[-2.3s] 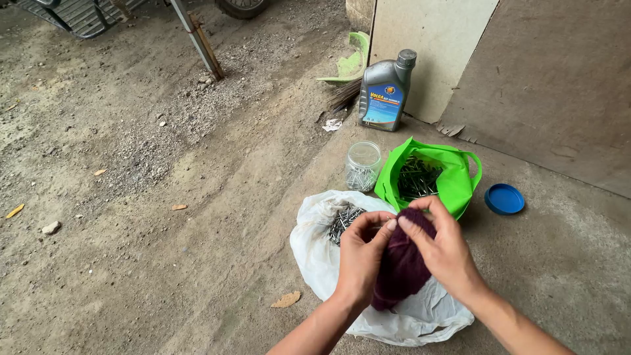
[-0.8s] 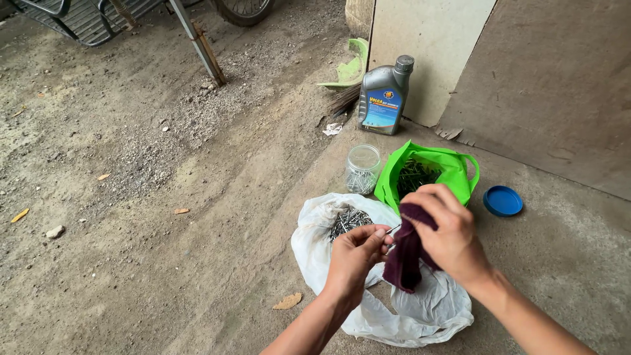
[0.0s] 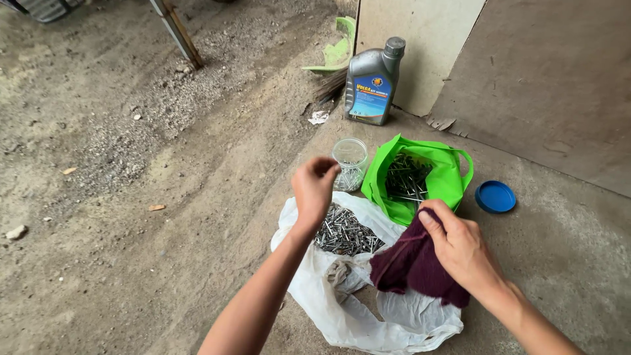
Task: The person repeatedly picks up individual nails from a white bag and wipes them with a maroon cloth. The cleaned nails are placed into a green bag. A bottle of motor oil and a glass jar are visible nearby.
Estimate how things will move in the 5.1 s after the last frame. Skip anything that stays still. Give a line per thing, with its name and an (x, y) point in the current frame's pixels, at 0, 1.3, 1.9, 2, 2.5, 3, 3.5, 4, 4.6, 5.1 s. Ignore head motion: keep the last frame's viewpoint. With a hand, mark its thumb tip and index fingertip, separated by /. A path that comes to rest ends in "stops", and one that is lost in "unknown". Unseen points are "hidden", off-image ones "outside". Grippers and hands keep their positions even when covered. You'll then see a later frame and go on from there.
maroon cloth: (418, 262) (428, 257) (403, 253) (404, 257) (392, 258) (399, 253) (407, 254) (404, 267) (409, 255) (399, 264)
metal nail: hidden hidden (388, 225) (390, 229) (388, 229) (385, 230) (383, 230) (388, 235) (370, 222) (379, 240)
left hand: (338, 166)/(335, 163) (341, 210)/(337, 207) (383, 226)/(385, 227) (386, 229)/(387, 230) (382, 239)/(385, 237) (387, 244)/(388, 237) (371, 242)/(369, 238) (376, 243)/(380, 233) (368, 222)/(362, 208) (374, 238)/(385, 233)
right hand: (423, 217)/(423, 207) (435, 224)/(428, 216) (393, 236)/(409, 216) (396, 234)/(407, 216) (390, 240)/(391, 218) (392, 232)/(395, 208) (426, 210)/(409, 203) (415, 217)/(403, 209) (418, 220)/(420, 204) (385, 243)/(404, 229)

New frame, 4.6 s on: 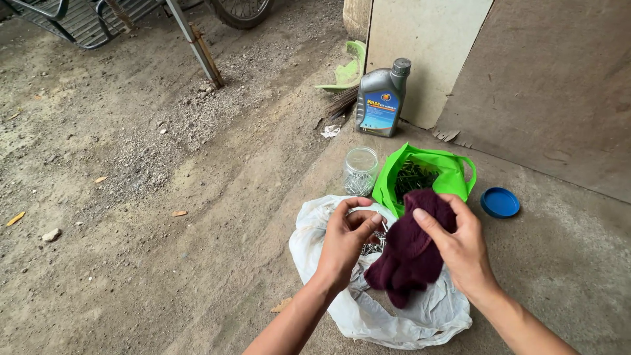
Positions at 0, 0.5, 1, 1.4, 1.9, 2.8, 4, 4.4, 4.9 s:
maroon cloth: (414, 247) (405, 255) (399, 252) (397, 258) (417, 263) (409, 268) (421, 251) (398, 258) (402, 254)
metal nail: (379, 218) (387, 235) (382, 231) (368, 226) (352, 160) hidden hidden hidden hidden
left hand: (378, 217)/(372, 206) (383, 233)/(392, 229) (385, 232)/(386, 225) (375, 242)/(369, 219) (349, 162)/(347, 154) (331, 225)/(336, 223) (370, 241)/(373, 244) (381, 240)/(384, 251) (384, 236)/(394, 240)
right hand: (421, 214)/(423, 202) (393, 237)/(410, 224) (400, 234)/(401, 212) (397, 244)/(394, 222) (419, 242)/(422, 232) (407, 252)/(407, 241) (422, 216)/(428, 201) (398, 242)/(393, 224) (396, 236)/(396, 216)

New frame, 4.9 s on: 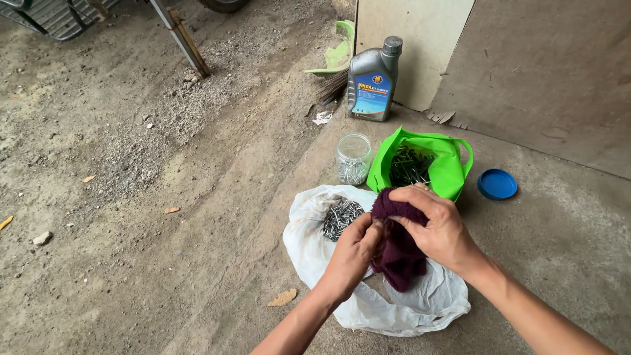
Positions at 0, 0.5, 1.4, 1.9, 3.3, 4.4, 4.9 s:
maroon cloth: (398, 241) (409, 230) (419, 235) (397, 239) (416, 240) (387, 238) (396, 231)
metal nail: (383, 221) (389, 218) (359, 207) (387, 217) hidden hidden hidden
left hand: (380, 223)/(390, 226) (381, 220)/(381, 235) (352, 202)/(353, 203) (390, 224)/(387, 225) (345, 153)/(344, 142) (378, 223)/(375, 217) (378, 217)/(382, 218)
right hand: (392, 222)/(391, 202) (407, 198)/(415, 180) (415, 206)/(416, 194) (393, 212)/(396, 195) (424, 204)/(422, 193) (378, 208)/(385, 191) (395, 192)/(404, 175)

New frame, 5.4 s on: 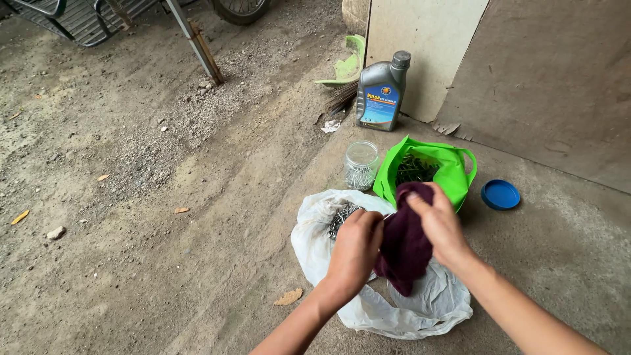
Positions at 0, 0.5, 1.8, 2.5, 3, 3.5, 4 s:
maroon cloth: (405, 239) (398, 250) (415, 235) (421, 242) (418, 244) (407, 249) (412, 248)
left hand: (382, 225)/(383, 219) (382, 221)/(376, 217) (380, 226)/(380, 225) (360, 203)/(358, 203) (355, 144)/(348, 139) (359, 220)/(355, 213) (361, 210)/(359, 210)
right hand: (411, 190)/(410, 185) (392, 209)/(389, 206) (410, 210)/(415, 191) (423, 205)/(431, 190) (423, 217)/(432, 202) (400, 226)/(407, 211) (410, 219)/(413, 209)

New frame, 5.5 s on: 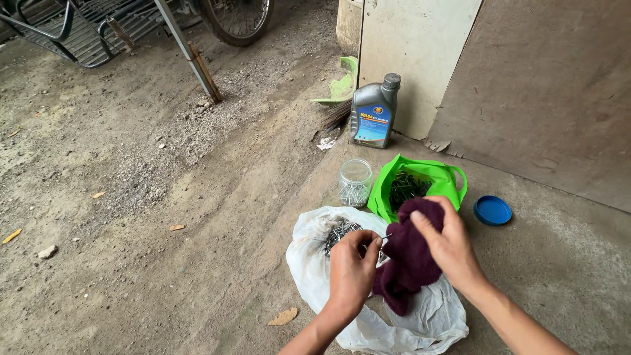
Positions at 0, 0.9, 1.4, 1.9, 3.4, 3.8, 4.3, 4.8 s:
maroon cloth: (411, 253) (389, 262) (393, 258) (395, 257) (400, 257) (401, 262) (399, 270) (404, 273)
metal nail: (385, 237) (365, 226) (373, 234) (386, 234) hidden hidden hidden hidden
left hand: (378, 241)/(377, 241) (369, 225)/(369, 227) (375, 230)/(380, 231) (387, 240)/(388, 235) (346, 199)/(342, 193) (343, 180)/(334, 171) (343, 240)/(341, 233) (341, 240)/(342, 236)
right hand: (412, 214)/(412, 206) (383, 243)/(387, 224) (387, 240)/(394, 215) (392, 229)/(403, 211) (398, 227)/(407, 214) (401, 237)/(409, 224) (396, 250)/(403, 235) (402, 252)/(409, 238)

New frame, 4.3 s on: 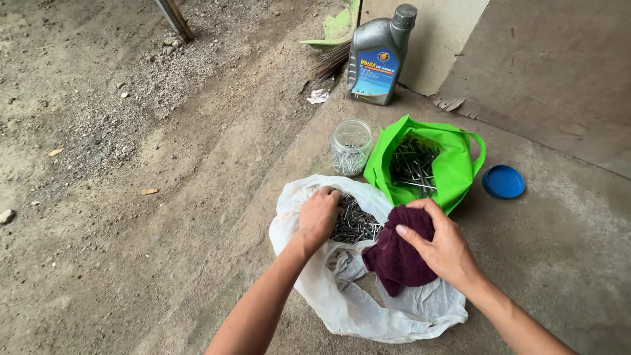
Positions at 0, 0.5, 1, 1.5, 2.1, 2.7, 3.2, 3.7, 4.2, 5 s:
maroon cloth: (401, 250) (408, 255) (392, 255) (413, 244) (408, 250) (431, 239) (403, 252) (397, 253) (398, 254) (413, 248)
metal nail: hidden (339, 211) (358, 218) (386, 229) (394, 230) (384, 236) (386, 233) (375, 224) (372, 217) hidden
left hand: (338, 210)/(336, 203) (337, 212)/(337, 207) (378, 242)/(380, 232) (384, 226)/(384, 227) (387, 241)/(382, 234) (376, 227)/(371, 228) (387, 239)/(385, 226) (380, 236)/(371, 217) (381, 238)/(372, 212) (347, 158)/(338, 137)
right hand: (400, 229)/(408, 212) (407, 232)/(416, 216) (388, 230)/(388, 212) (426, 210)/(430, 194) (412, 219)/(418, 199) (442, 203)/(444, 183) (398, 218)/(407, 198) (392, 224)/(401, 203) (390, 227)/(399, 205) (414, 219)/(417, 210)

